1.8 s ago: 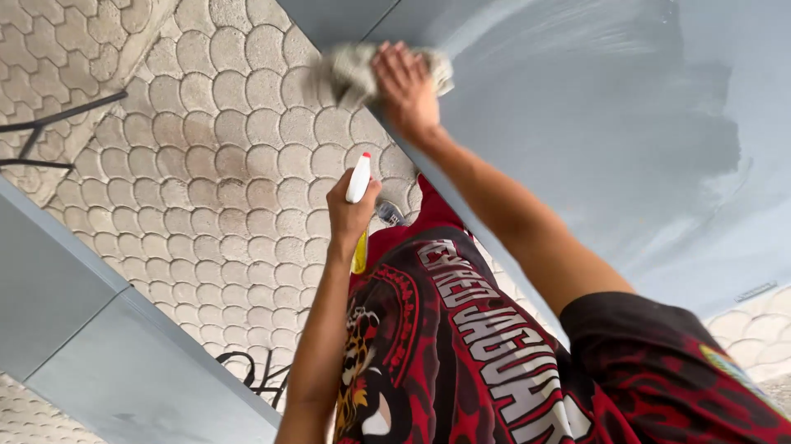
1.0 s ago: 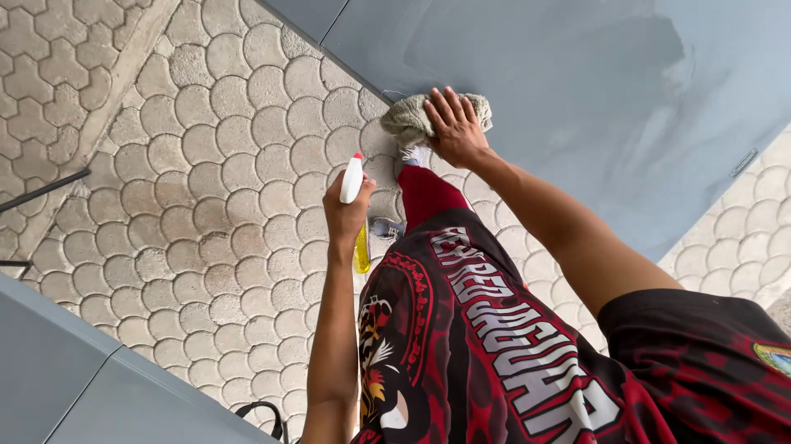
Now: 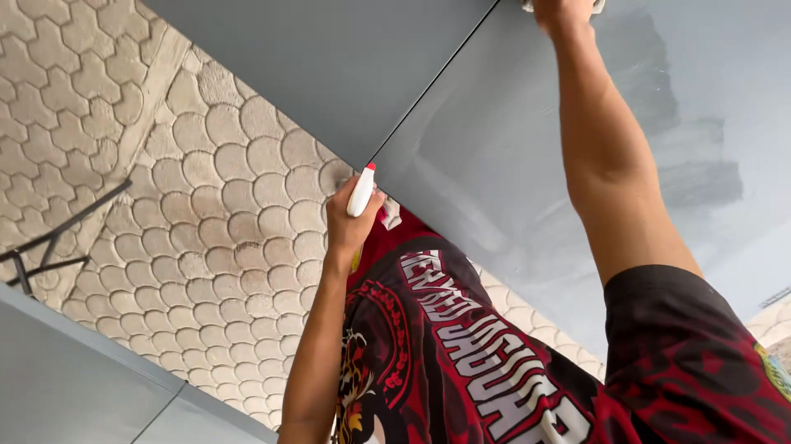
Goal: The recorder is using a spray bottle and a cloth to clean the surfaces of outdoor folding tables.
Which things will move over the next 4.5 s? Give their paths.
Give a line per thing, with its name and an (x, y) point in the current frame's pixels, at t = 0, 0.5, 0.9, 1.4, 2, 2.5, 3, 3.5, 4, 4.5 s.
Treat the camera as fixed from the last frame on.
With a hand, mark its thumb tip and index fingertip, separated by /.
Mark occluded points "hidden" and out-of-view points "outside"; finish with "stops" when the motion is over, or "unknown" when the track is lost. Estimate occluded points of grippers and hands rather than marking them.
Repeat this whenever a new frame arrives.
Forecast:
white spray bottle with yellow liquid: (360, 210) (364, 178) (313, 204) (333, 167) (295, 131) (254, 160) (240, 165) (259, 150) (268, 155) (270, 173)
gray-beige cleaning cloth: (562, 5) (383, 126) (527, 1) (398, 141) (424, 35) (287, 87) outside outside (380, 80) hidden
left hand: (379, 192)/(374, 186) (384, 177)/(376, 167) (334, 189)/(323, 184) (350, 175)/(341, 159) (316, 135)/(310, 123) (270, 137)/(269, 129) (260, 145)/(257, 136) (278, 132)/(274, 129) (287, 134)/(284, 130) (292, 153)/(286, 148)
right hand: (511, 21)/outside (382, 145)/(366, 127) (501, 45)/outside (393, 177)/(402, 131) (433, 54)/outside (284, 119)/(272, 71) outside outside (406, 95)/(400, 47) unknown

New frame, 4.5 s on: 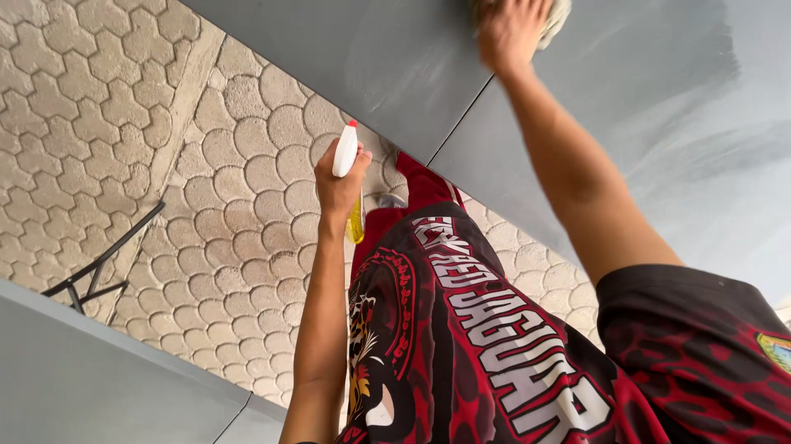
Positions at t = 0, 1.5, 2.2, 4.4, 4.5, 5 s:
white spray bottle with yellow liquid: (349, 175) (245, 119) (255, 28) (102, 93) (103, 78) outside
gray-beige cleaning cloth: hidden outside (318, 24) outside outside outside
left hand: (368, 153)/(362, 149) (263, 99)/(258, 91) (278, 3)/outside (112, 63)/(109, 55) (117, 55)/(116, 49) outside

